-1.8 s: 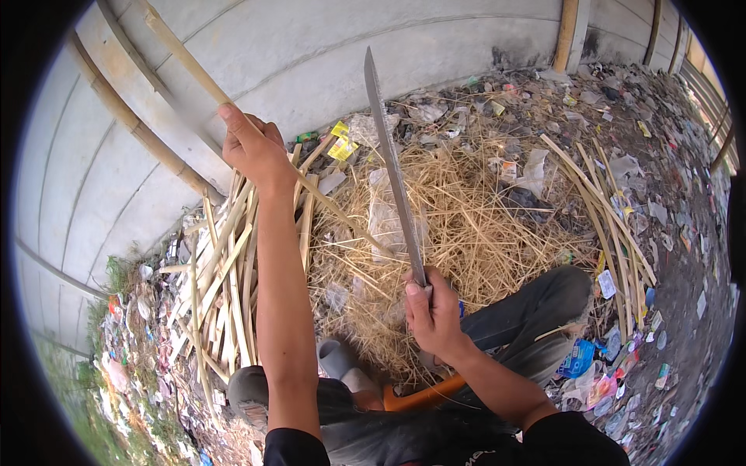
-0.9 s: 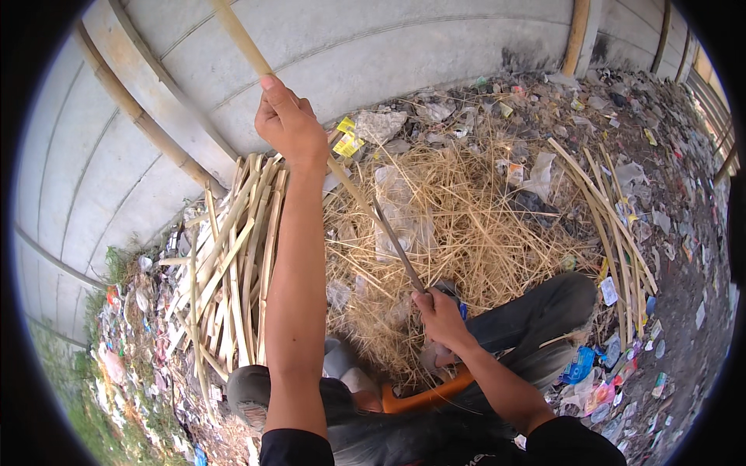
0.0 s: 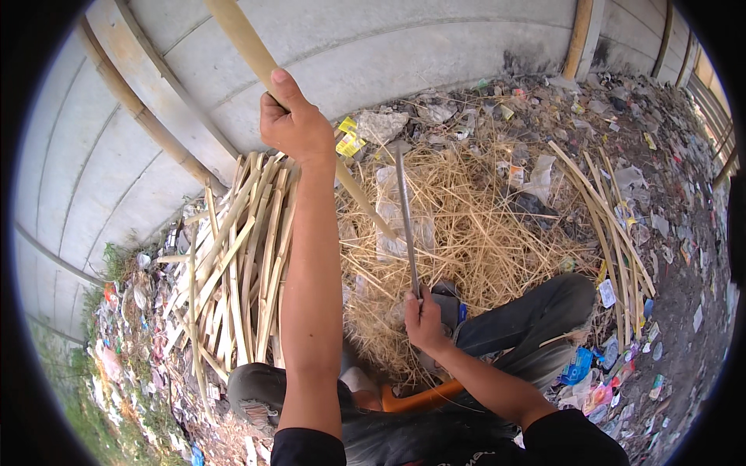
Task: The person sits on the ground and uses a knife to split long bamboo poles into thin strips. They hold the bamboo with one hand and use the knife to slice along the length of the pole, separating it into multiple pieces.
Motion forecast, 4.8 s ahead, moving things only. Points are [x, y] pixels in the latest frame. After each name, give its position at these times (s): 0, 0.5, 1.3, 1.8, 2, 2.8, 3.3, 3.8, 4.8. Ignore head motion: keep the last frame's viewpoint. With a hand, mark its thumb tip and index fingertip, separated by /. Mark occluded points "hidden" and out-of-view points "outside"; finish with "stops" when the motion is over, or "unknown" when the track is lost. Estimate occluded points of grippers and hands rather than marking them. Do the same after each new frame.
long split bamboo strip: [312, 134] [317, 131] [288, 143] [285, 146] [297, 136] [305, 135] [265, 142] [230, 181] [293, 139]
long steel machete: [409, 239] [394, 238] [416, 220] [416, 219] [403, 258] [402, 267] [407, 286] [426, 262] [465, 177]
left hand: [277, 71]/[298, 108] [279, 68]/[303, 101] [241, 94]/[269, 120] [240, 93]/[268, 118] [258, 82]/[286, 110] [267, 77]/[290, 106] [226, 110]/[253, 130] [175, 165]/[218, 173] [242, 82]/[277, 121]
right hand: [408, 297]/[408, 297] [408, 290]/[408, 296] [410, 286]/[413, 288] [414, 286]/[413, 287] [412, 288]/[416, 292] [407, 301]/[410, 305] [409, 303]/[414, 304] [423, 289]/[424, 302] [446, 265]/[427, 277]

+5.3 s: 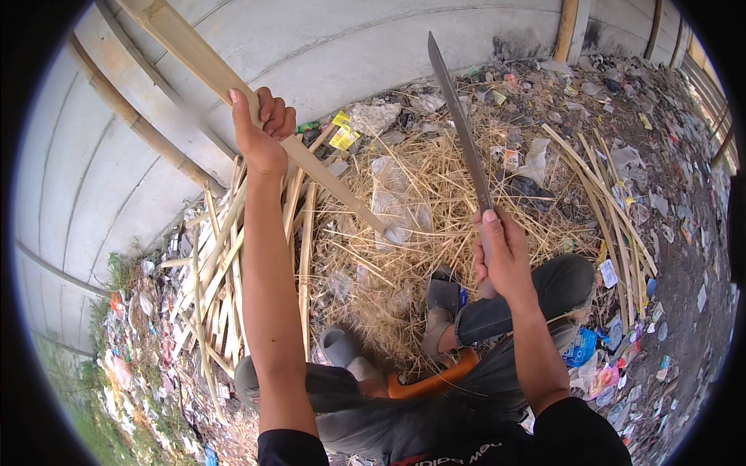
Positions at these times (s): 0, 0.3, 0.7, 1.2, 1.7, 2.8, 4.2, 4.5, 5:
long split bamboo strip: [283, 140] [236, 173] [226, 231] [217, 269] [361, 363] [281, 303] [253, 287] [251, 290] [273, 286]
long steel machete: [469, 151] [621, 213] [585, 257] [581, 281] [581, 281] hidden hidden hidden hidden
blue utility knife: [463, 297] [463, 297] [463, 297] [463, 297] hidden hidden [289, 265] [301, 243] [297, 291]
left hand: [228, 89]/[261, 121] [188, 136]/[207, 152] [210, 223]/[211, 217] [166, 331]/[168, 314] [312, 421]/[345, 390] [305, 403]/[308, 402] [279, 320]/[266, 303] [275, 320]/[262, 302] [283, 312]/[291, 309]
right hand: [489, 214]/[476, 227] [607, 206]/[614, 205] [571, 282]/[577, 279] [477, 323]/[481, 314] [477, 309]/[477, 295] [515, 285]/[512, 266] [292, 277]/[287, 263] [293, 232]/[282, 230] [293, 303]/[312, 287]

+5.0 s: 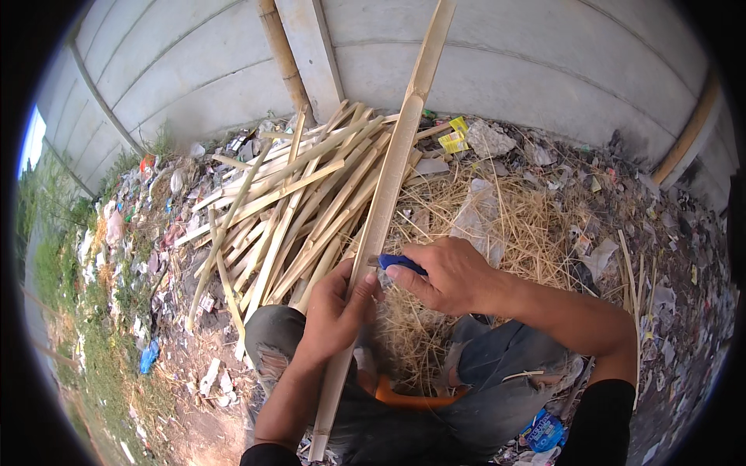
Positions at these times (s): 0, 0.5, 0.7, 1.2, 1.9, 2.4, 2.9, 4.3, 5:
long split bamboo strip: [372, 245] [360, 239] [391, 251] [356, 241] [381, 256] [392, 258] [404, 253] [391, 256] [396, 255]
blue utility knife: [402, 264] [397, 218] [464, 153] [384, 271] [443, 165] [458, 169] [493, 172] [440, 204] [458, 188]
left hand: [370, 276]/[375, 276] [366, 284]/[365, 297] [383, 304]/[387, 303] [354, 281]/[362, 285] [371, 305]/[372, 320] [378, 311]/[381, 318] [383, 311]/[390, 324] [361, 294]/[373, 329] [361, 296]/[366, 331]
right hand: [393, 274]/[411, 267] [391, 233]/[421, 232] [452, 157]/[472, 176] [376, 275]/[406, 270] [427, 177]/[451, 195] [441, 179]/[462, 189] [470, 181]/[485, 176] [420, 236]/[437, 234] [430, 212]/[450, 222]

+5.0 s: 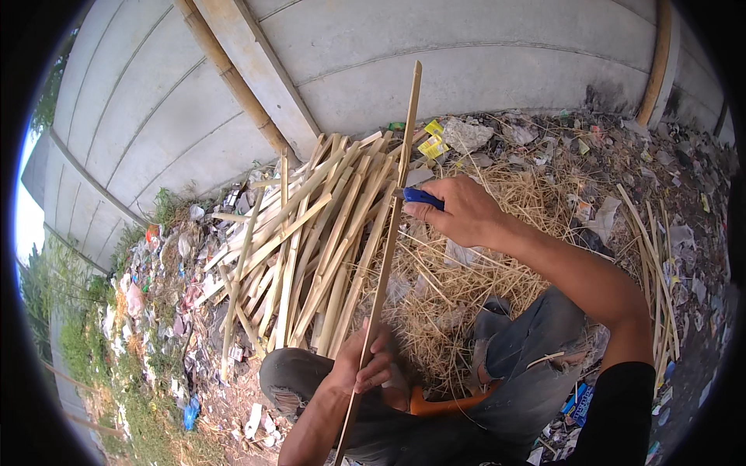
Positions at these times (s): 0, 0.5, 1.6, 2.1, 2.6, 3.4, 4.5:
long split bamboo strip: [384, 274] [392, 269] [411, 278] [406, 267] [388, 266] [385, 275] [397, 268]
blue utility knife: [423, 198] [426, 216] [458, 170] [473, 163] [405, 252] [419, 209] [464, 180]
left hand: [360, 319]/[372, 349] [367, 318]/[379, 349] [382, 325]/[391, 357] [377, 325]/[390, 355] [366, 317]/[381, 348] [368, 321]/[379, 352] [371, 325]/[384, 357]
right hand: [400, 228]/[425, 231] [413, 237]/[436, 232] [434, 186]/[441, 178] [442, 164]/[449, 172] [380, 280]/[410, 268] [400, 219]/[424, 227] [427, 192]/[432, 171]

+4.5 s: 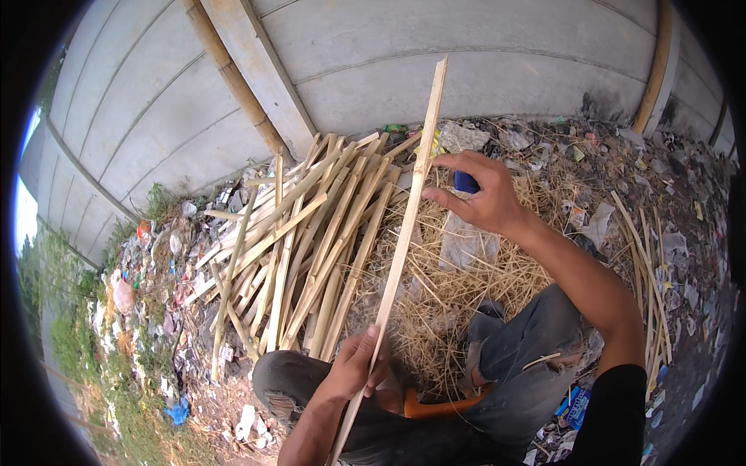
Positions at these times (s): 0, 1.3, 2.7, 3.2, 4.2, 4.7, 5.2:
long split bamboo strip: [396, 268] [387, 273] [404, 273] [402, 271] [396, 279] [395, 279] [224, 275]
blue utility knife: [466, 182] [421, 230] [469, 164] [446, 197] stops
left hand: [369, 326]/[382, 358] [377, 322]/[385, 347] [388, 330]/[388, 351] [388, 326]/[386, 346] [384, 330]/[378, 350] [381, 330]/[381, 354] [222, 299]/[239, 315]
right hand: [430, 193]/[435, 172] [409, 231]/[432, 237] [445, 171]/[451, 173] [420, 214]/[435, 215] [426, 207]/[447, 211] [432, 212]/[450, 200] [422, 216]/[438, 203]

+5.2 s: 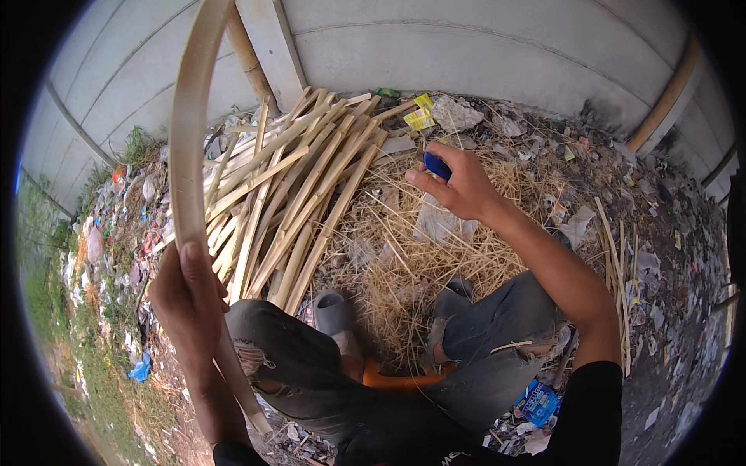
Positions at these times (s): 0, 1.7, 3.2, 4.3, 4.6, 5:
long split bamboo strip: [190, 216] [382, 255] [350, 252] [430, 284] [439, 282] [429, 282]
blue utility knife: [438, 167] [429, 190] [367, 223] [520, 138] [529, 136] [524, 144]
left hand: [185, 243]/[203, 262] [371, 324]/[384, 308] [359, 270]/[351, 247] [400, 338]/[413, 321] [405, 341]/[418, 335] [401, 337]/[408, 334]
right hand: [413, 177]/[429, 167] [394, 152]/[410, 180] [381, 227]/[392, 216] [523, 143]/[531, 142] [531, 144]/[540, 138] [507, 149]/[510, 131]

